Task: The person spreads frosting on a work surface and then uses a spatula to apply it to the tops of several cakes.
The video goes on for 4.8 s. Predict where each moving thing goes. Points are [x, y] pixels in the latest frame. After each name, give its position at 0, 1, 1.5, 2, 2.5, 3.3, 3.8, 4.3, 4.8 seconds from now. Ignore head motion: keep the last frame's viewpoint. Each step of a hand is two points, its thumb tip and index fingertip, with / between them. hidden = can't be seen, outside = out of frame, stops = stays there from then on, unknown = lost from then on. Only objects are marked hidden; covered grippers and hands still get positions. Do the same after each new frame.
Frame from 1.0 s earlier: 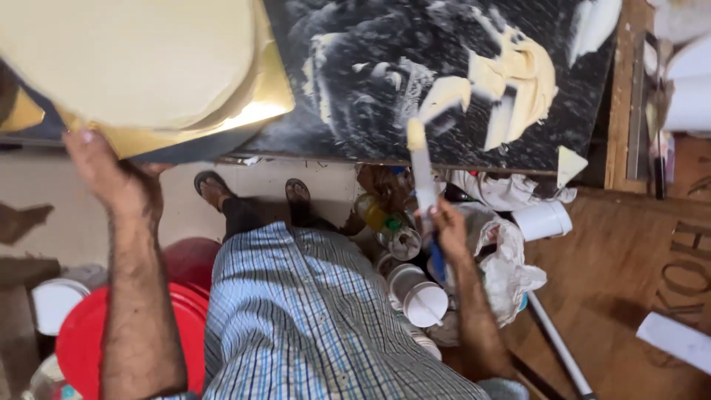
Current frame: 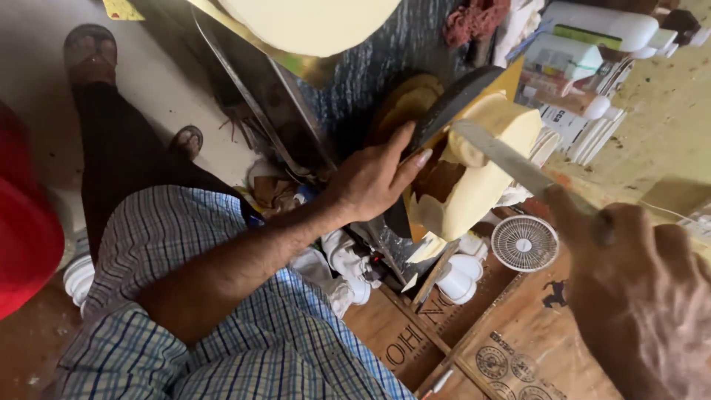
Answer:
blue-handled icing spatula: [539, 183] [559, 160] [470, 268] [426, 254] [426, 246] [397, 248] [484, 271] [476, 207] [462, 186]
large frosted cake on gold board: [483, 167] [478, 155] [462, 143] [400, 74] [390, 69] [389, 65] [412, 124] [435, 162] [435, 161]
black cake turntable: [433, 128] [427, 126] [389, 140] [340, 159] [334, 147] [337, 145] [335, 130] [378, 122] [381, 129]
left hand: [416, 159]/[407, 123] [420, 159]/[413, 118] [433, 60]/[415, 45] [313, 106]/[313, 94] [332, 116]/[320, 99] [309, 96]/[305, 81] [337, 212]/[332, 173] [353, 189]/[349, 199] [359, 218]/[366, 205]
right hand: [585, 233]/[560, 190] [593, 218]/[568, 176] [499, 316]/[484, 280] [413, 269]/[421, 259] [418, 253]/[424, 246] [393, 262]/[399, 249] [483, 296]/[486, 271] [533, 266]/[511, 227] [515, 217]/[480, 179]

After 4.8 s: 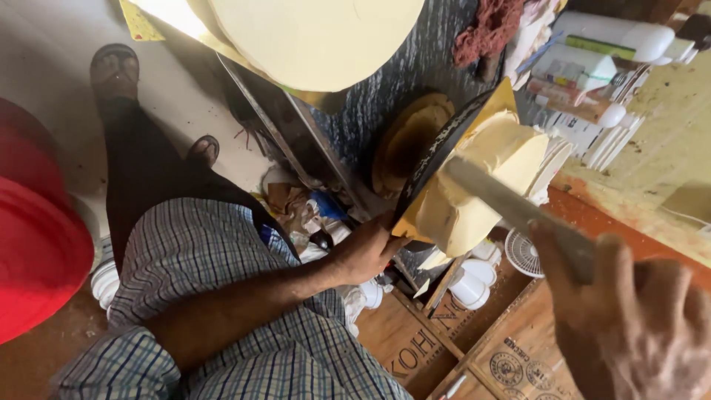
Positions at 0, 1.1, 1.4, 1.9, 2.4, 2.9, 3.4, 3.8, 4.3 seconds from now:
blue-handled icing spatula: [533, 220] [511, 268] [506, 275] [512, 264] [424, 235] [433, 212] [427, 206] [436, 201] [446, 208]
large frosted cake on gold board: [483, 183] [492, 191] [500, 193] [461, 153] [425, 56] [463, 54] [455, 57] [453, 63] [447, 75]
black cake turntable: [428, 150] [439, 173] [439, 167] [391, 165] [347, 107] [394, 133] [383, 119] [381, 121] [383, 153]
left hand: [405, 239]/[411, 225] [412, 181]/[405, 140] [400, 176]/[396, 146] [387, 131]/[377, 121] [404, 1]/outside [380, 204]/[374, 167] [368, 214]/[388, 160] [368, 208]/[383, 155] [368, 217]/[386, 161]
right hand: [591, 254]/[554, 214] [543, 305]/[516, 266] [537, 310]/[517, 275] [485, 307]/[508, 282] [416, 255]/[431, 235] [427, 228]/[440, 204] [418, 229]/[433, 206] [414, 235]/[446, 212] [419, 245]/[458, 217]

